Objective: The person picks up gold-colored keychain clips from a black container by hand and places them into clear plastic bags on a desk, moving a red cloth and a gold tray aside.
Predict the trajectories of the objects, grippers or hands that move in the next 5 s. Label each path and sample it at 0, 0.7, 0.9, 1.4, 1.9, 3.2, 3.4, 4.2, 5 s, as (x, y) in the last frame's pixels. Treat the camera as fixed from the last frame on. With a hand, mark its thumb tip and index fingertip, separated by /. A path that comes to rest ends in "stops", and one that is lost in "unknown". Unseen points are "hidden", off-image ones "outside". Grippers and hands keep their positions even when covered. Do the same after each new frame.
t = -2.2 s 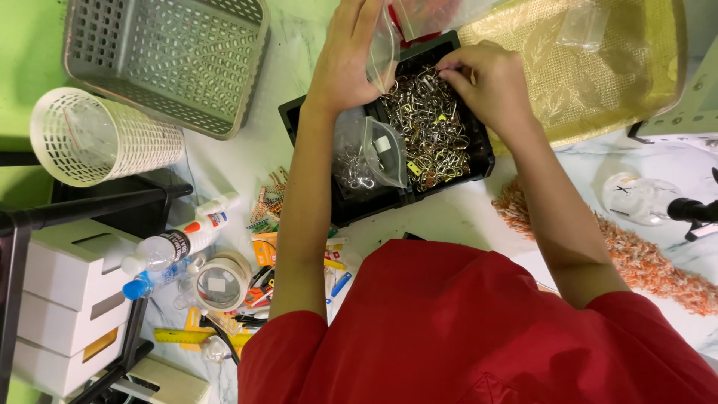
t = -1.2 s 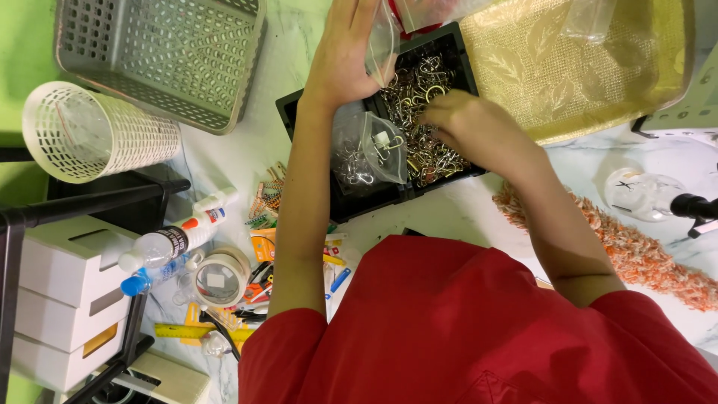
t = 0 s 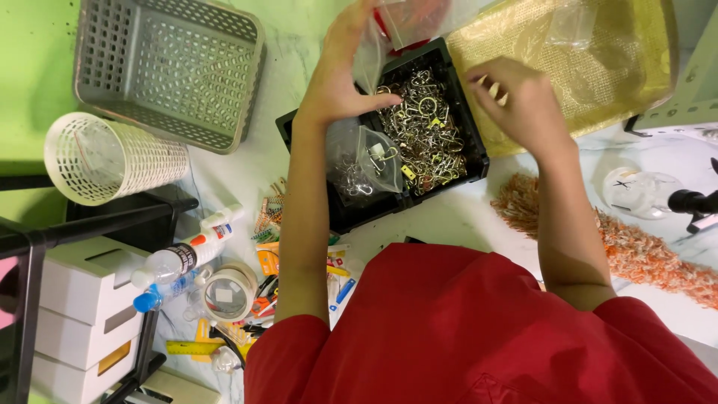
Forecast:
clear zip bag with red stripe: (413, 22) outside outside (409, 7) (420, 22) (420, 20) (421, 16) (423, 20) (410, 28)
gold keychain clip: hidden hidden hidden hidden hidden hidden hidden (393, 98) (430, 17)
left hand: (401, 98)/(374, 2) (383, 23)/outside (388, 7)/outside (399, 30)/(394, 12) (403, 47)/(420, 27) (403, 41)/(419, 9) (402, 42)/(420, 10) (402, 44)/(420, 12) (407, 57)/(418, 21)
right hand: (475, 81)/(469, 77) (388, 36)/(405, 8) (392, 17)/(409, 11) (432, 10)/(432, 0) (428, 162)/(420, 150) (414, 104)/(412, 95) (401, 103)/(390, 93) (393, 103)/(396, 93) (455, 18)/(457, 21)

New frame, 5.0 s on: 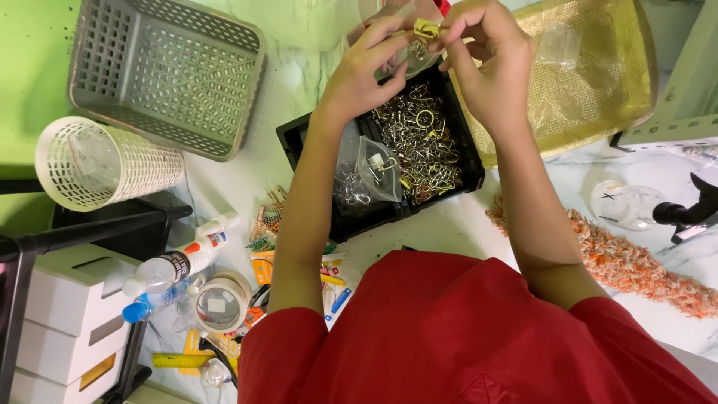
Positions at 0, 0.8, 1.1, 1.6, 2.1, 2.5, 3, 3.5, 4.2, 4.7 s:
clear zip bag with red stripe: (406, 43) (414, 35) (416, 34) (412, 33) (418, 36) stops
gold keychain clip: (425, 33) (445, 66) (445, 84) (417, 48) hidden hidden hidden hidden hidden hidden
gold keychain clip: hidden hidden hidden hidden hidden hidden (428, 84) (419, 99) (428, 103) (440, 57)
left hand: (403, 69)/(414, 36) (402, 66)/(414, 42) (403, 64)/(416, 40) (404, 68)/(414, 39) (401, 52)/(413, 32) (402, 53)/(412, 33) (403, 57)/(414, 36) stops
right hand: (449, 34)/(451, 36) (476, 51)/(483, 48) (454, 74)/(451, 76) (437, 49)/(431, 38) (422, 119)/(415, 115) (414, 127)/(420, 117) (430, 91)/(442, 84) (422, 105)/(431, 101) (423, 112)/(434, 99) (438, 61)/(454, 46)

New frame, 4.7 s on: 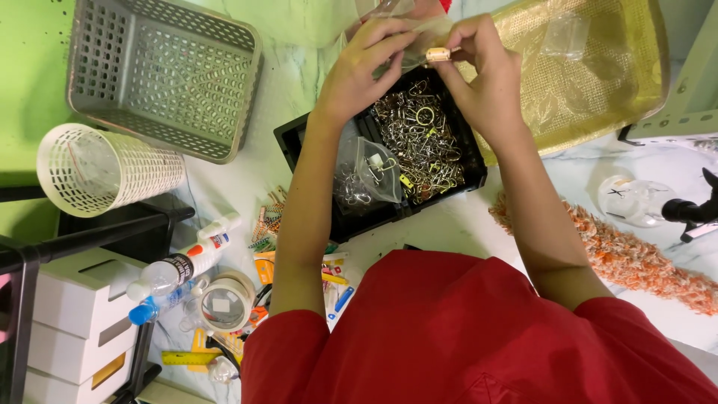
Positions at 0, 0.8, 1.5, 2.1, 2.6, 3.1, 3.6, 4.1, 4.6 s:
clear zip bag with red stripe: (417, 30) (417, 37) (415, 39) (407, 48) (402, 42) stops
small clear zip bag: hidden hidden hidden hidden (336, 69) (343, 53) (364, 58) stops
gold keychain clip: (439, 54) (412, 44) (411, 43) (398, 46) stops
metal key ring: hidden hidden (405, 126) (399, 115) (382, 87) (339, 71) hidden hidden hidden
left hand: (402, 56)/(412, 35) (401, 56)/(412, 32) (400, 54)/(414, 31) (359, 31)/(369, 28) (311, 65)/(275, 57) (336, 62)/(314, 48) (349, 66)/(351, 55) (356, 66)/(362, 51) (357, 66)/(363, 52)
right hand: (437, 57)/(453, 42) (418, 114)/(416, 108) (413, 123)/(412, 119) (401, 117)/(405, 110) (383, 93)/(386, 88) (345, 75)/(347, 62) (383, 100)/(390, 94) (401, 135)/(404, 124) (400, 136)/(402, 125)

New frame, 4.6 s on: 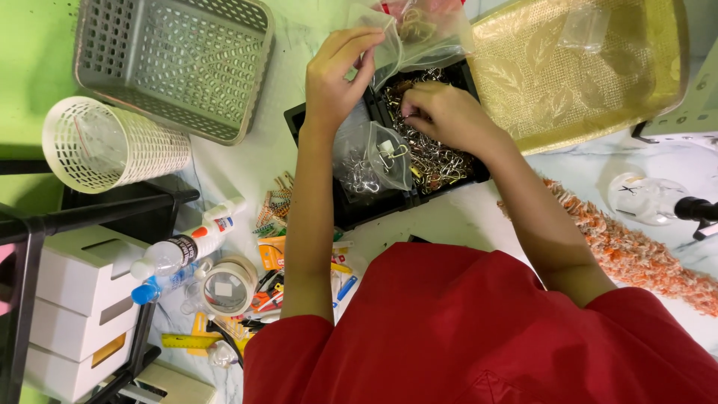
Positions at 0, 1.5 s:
small clear zip bag: (377, 43) (364, 31)
left hand: (371, 51)/(378, 36) (368, 147)/(357, 140)

